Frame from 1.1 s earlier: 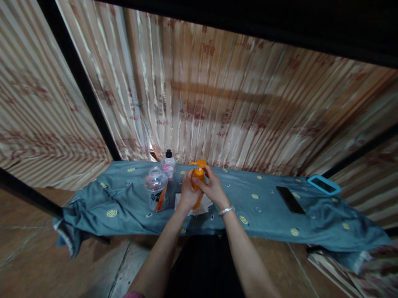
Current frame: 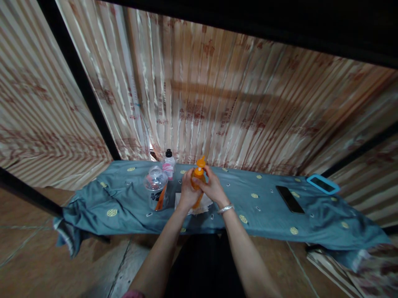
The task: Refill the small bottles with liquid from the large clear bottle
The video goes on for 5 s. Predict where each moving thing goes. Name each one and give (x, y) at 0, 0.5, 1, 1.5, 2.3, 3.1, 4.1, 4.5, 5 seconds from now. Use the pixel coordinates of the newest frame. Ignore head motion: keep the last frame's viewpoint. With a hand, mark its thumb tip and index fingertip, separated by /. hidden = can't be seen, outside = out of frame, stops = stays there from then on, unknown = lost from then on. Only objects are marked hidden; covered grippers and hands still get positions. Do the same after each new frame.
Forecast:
right hand: (192, 175)/(196, 167) (192, 175)/(196, 167) (192, 174)/(197, 168) (194, 172)/(198, 168) (193, 175)/(196, 168) (194, 171)/(198, 167) (193, 173)/(197, 170) (194, 174)/(198, 170) (201, 191)/(205, 186)

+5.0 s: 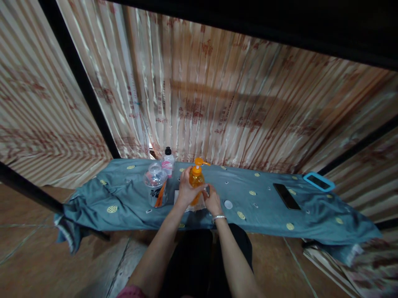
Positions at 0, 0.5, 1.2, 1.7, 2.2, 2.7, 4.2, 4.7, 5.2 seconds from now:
white tissue: (197, 206) (193, 208) (205, 203) (211, 176) (200, 172) (201, 175) (201, 172) (199, 176) (198, 179)
right hand: (200, 188)/(204, 184) (197, 196)/(201, 192) (209, 194)/(211, 193) (216, 172)/(210, 172) (195, 171)/(197, 168) (194, 176)/(195, 172) (199, 164)/(193, 167) (186, 182)/(196, 168) (184, 186)/(200, 168)

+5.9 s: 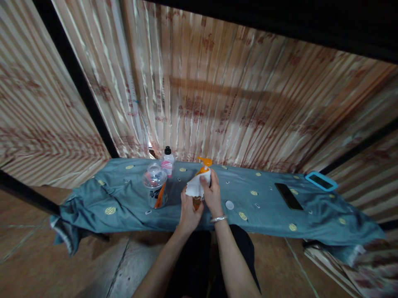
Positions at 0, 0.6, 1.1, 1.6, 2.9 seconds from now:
white tissue: (197, 185) (203, 192) (208, 188) (201, 188) (210, 185)
left hand: (200, 203)/(195, 187) (199, 204)/(195, 183) (202, 206)/(196, 184) (205, 205)/(198, 186) (204, 194)/(195, 178)
right hand: (202, 176)/(205, 169) (205, 184)/(206, 180) (201, 180)/(201, 177) (204, 179)/(205, 172) (202, 190)/(212, 172)

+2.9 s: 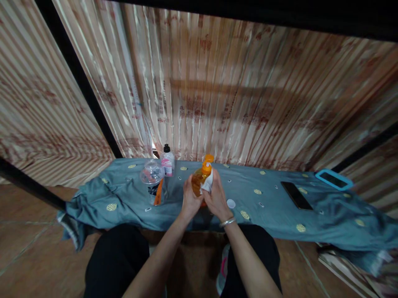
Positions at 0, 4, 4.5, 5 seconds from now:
orange pump bottle: (201, 179) (222, 168) (224, 165) (225, 165)
white tissue: (208, 181) (195, 195) (195, 195) (196, 199)
left hand: (203, 191)/(194, 175) (224, 181)/(217, 169) (190, 198)/(190, 185) (182, 200)/(181, 188)
right hand: (200, 186)/(209, 168) (216, 179)/(220, 177) (220, 172)/(224, 170) (222, 174)/(227, 170)

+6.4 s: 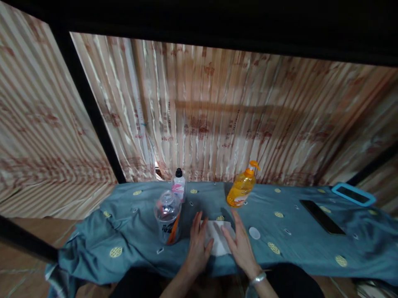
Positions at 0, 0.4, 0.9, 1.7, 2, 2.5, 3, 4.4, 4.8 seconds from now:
small bottle with pink label: (178, 188) (178, 188) (207, 197) (212, 222) stops
black bottle cap: (178, 172) (178, 172) (216, 177) (223, 208) (222, 206) (222, 207) (220, 206) (224, 208) (223, 209)
left hand: (208, 238)/(208, 218) (210, 238)/(203, 215) (210, 232)/(201, 209) (217, 234)/(206, 208) stops
right hand: (223, 227)/(229, 210) (178, 186)/(180, 175) (208, 192)/(209, 186) (212, 211)/(214, 203) (215, 211)/(213, 202) (217, 215)/(218, 197) (214, 213)/(216, 198) (218, 212)/(217, 201) (216, 216)/(223, 205)

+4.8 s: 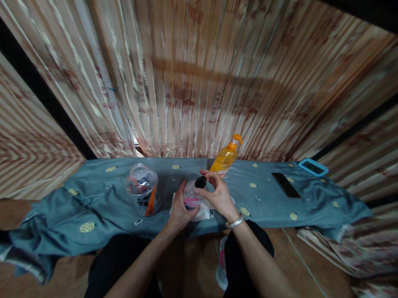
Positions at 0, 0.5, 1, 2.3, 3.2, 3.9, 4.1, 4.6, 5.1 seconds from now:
black bottle cap: (200, 182) (200, 182) (200, 183) (230, 193) (219, 198) stops
large clear bottle with orange and black label: (143, 190) (143, 190) (143, 190) (143, 190) (143, 190) (139, 209) (159, 240) (236, 251) (245, 244)
left hand: (196, 205)/(185, 183) (196, 206)/(185, 183) (196, 205)/(185, 183) (195, 206)/(182, 181) (147, 217)/(118, 200) (154, 217)/(134, 198) (177, 263)/(160, 225) outside/(238, 242) (196, 188)/(178, 162)
right hand: (194, 189)/(201, 179) (194, 188)/(200, 180) (195, 187)/(199, 179) (223, 193)/(225, 190) (222, 221)/(227, 208) outside/(184, 275) (207, 278)/(194, 259) (272, 281)/(239, 269) (279, 279)/(247, 263)

